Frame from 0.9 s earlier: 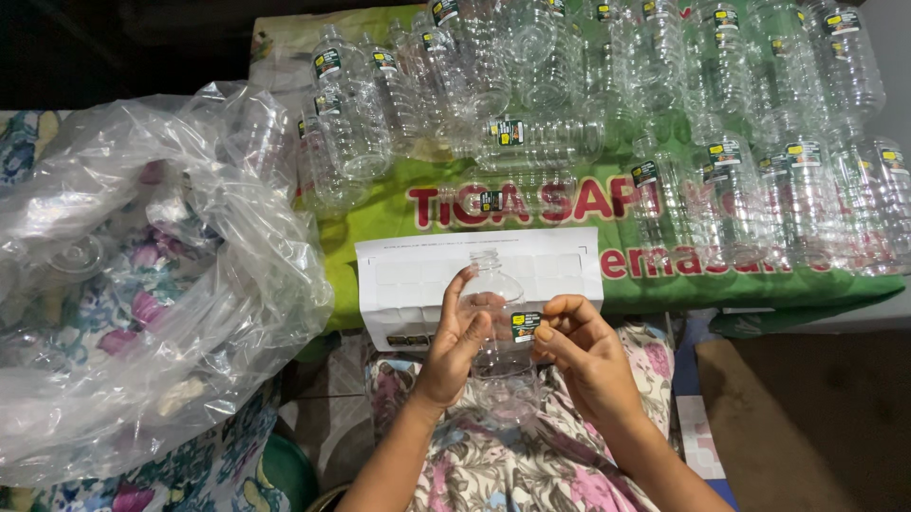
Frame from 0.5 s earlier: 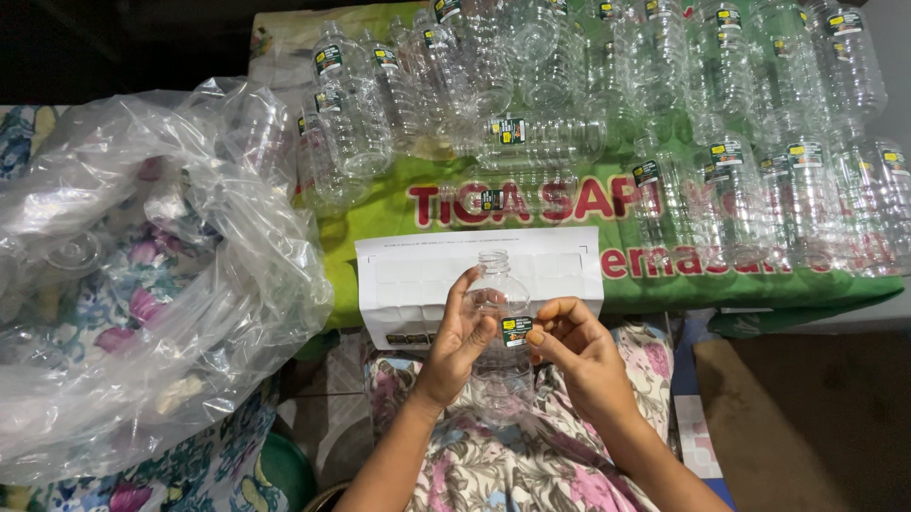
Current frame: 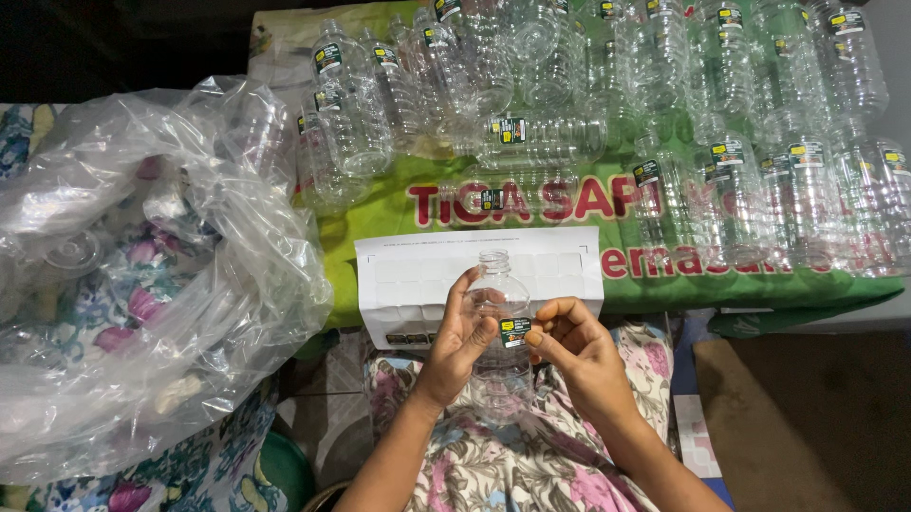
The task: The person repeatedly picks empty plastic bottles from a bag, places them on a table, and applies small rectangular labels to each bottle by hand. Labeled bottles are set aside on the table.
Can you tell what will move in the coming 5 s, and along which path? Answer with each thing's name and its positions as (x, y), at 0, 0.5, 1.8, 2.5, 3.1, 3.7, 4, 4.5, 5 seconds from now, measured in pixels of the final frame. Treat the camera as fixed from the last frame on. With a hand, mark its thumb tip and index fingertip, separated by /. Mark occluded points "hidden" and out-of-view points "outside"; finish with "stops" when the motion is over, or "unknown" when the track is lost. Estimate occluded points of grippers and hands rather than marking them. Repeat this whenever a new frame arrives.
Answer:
clear plastic bottle: (500, 333) (500, 333) (499, 334) (502, 337) (487, 324) (633, 238) (634, 229) (626, 225) (598, 216)
small black and yellow label: (515, 331) (514, 332) (516, 333) (517, 334) (482, 295) (630, 203) (647, 190) (629, 177) (604, 177)
white label sheet: (477, 289) (477, 289) (477, 289) (477, 289) (477, 289) (483, 291) (479, 284) (476, 293) (451, 280)
left hand: (492, 318)/(480, 268) (493, 317)/(480, 268) (497, 324)/(478, 268) (500, 325)/(484, 269) (456, 291)/(446, 256) (510, 289)/(491, 251) (506, 302)/(490, 258) (500, 308)/(487, 264) (469, 272)/(456, 232)
right hand: (533, 335)/(539, 320) (533, 335)/(539, 320) (545, 324)/(549, 306) (537, 324)/(541, 309) (515, 353)/(522, 305) (616, 287)/(623, 254) (645, 269)/(649, 248) (631, 277)/(640, 269) (585, 296)/(588, 291)

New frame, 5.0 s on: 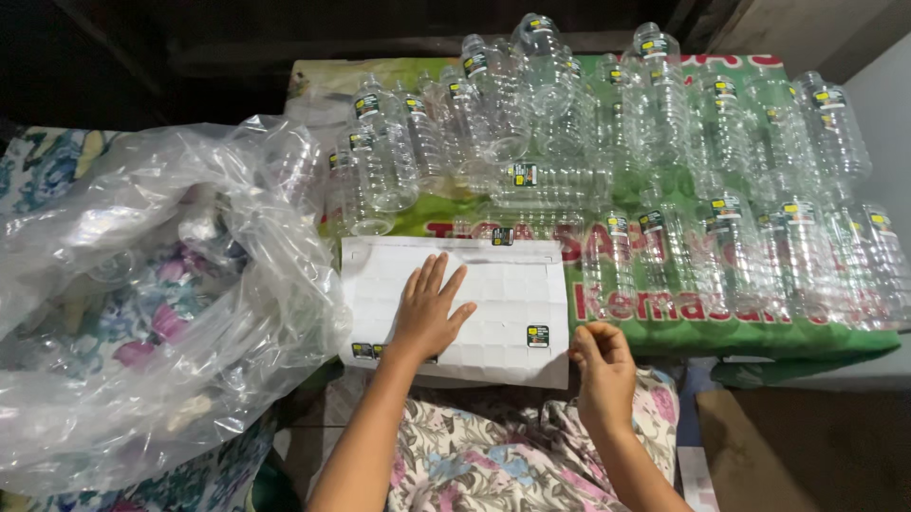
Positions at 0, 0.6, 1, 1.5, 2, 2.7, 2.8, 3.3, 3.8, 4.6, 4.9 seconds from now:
white label sheet: (455, 311) (426, 312) (444, 303) stops
clear plastic bottle: hidden hidden hidden hidden hidden (342, 352) (379, 333) (471, 306) stops
left hand: (473, 305)/(462, 266) (444, 312)/(444, 291) (343, 318)/(335, 301) (142, 297)/(71, 286) (124, 285)/(98, 265) (324, 395)/(310, 350) (368, 371)/(357, 328) (488, 306)/(474, 281) (491, 303)/(475, 289) stops
right hand: (583, 332)/(586, 328) (485, 336)/(484, 320) (379, 351)/(370, 320) (217, 326)/(209, 297) (223, 311)/(218, 294) (364, 335)/(367, 293) (391, 346)/(393, 300) (541, 348)/(546, 328) (526, 341)/(528, 324) stops

